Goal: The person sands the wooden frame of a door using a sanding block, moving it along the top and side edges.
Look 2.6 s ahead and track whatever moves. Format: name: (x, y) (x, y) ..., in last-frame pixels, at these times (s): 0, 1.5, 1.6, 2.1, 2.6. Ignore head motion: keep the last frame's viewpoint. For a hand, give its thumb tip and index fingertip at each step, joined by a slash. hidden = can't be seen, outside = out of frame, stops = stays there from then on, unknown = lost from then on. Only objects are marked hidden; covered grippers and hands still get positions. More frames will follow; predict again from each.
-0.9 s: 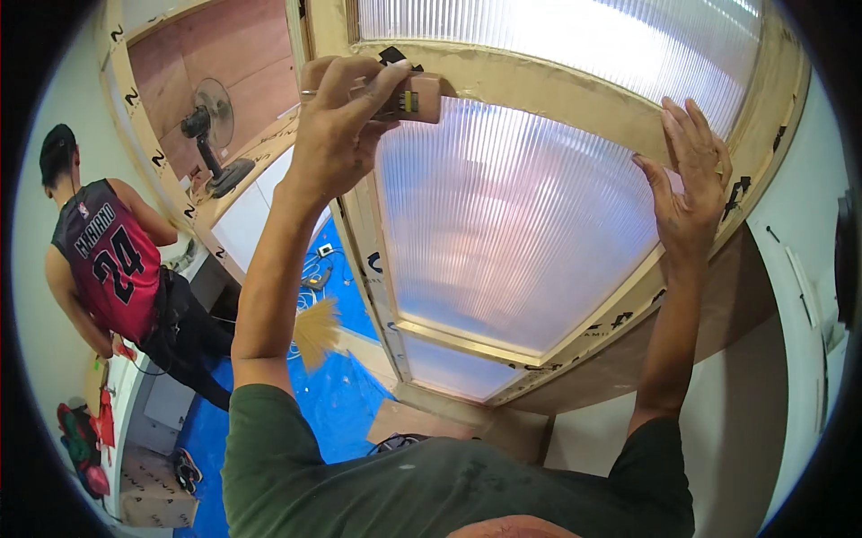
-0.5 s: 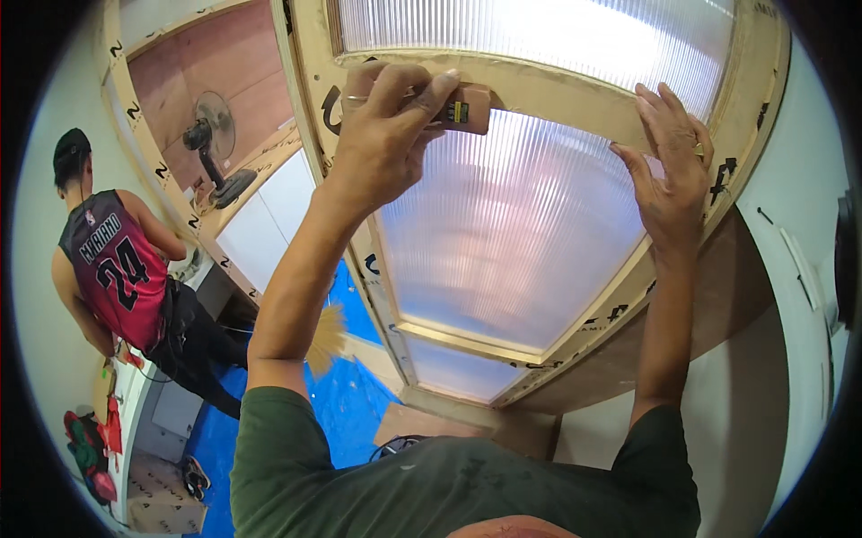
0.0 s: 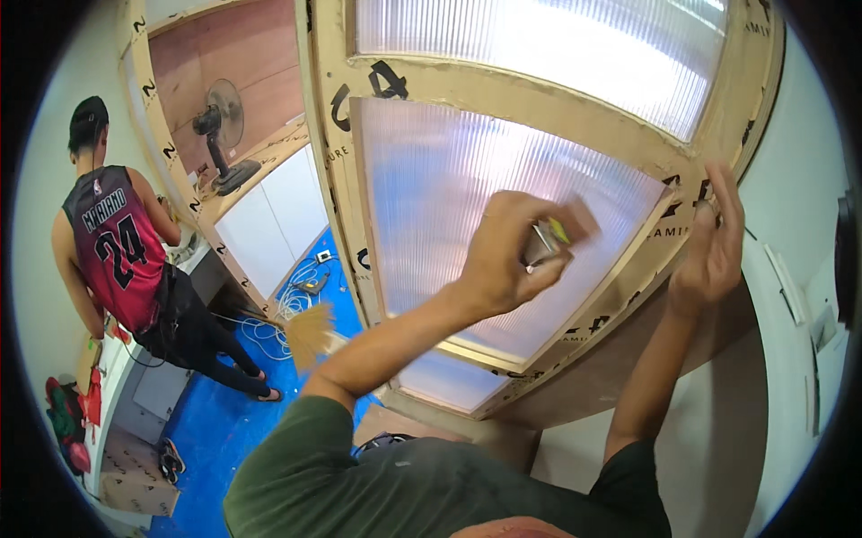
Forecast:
small wooden sanding block with yellow label: (558, 234) (551, 144) (553, 143) (483, 118) (393, 101)
left hand: (559, 249)/(551, 209) (349, 83)/(341, 65) (352, 83)/(345, 65) (342, 82)/(345, 63) (324, 77)/(353, 68)
right hand: (671, 209)/(693, 165) (563, 167)/(564, 119) (563, 167)/(564, 117) (495, 140)/(486, 90) (416, 121)/(397, 80)

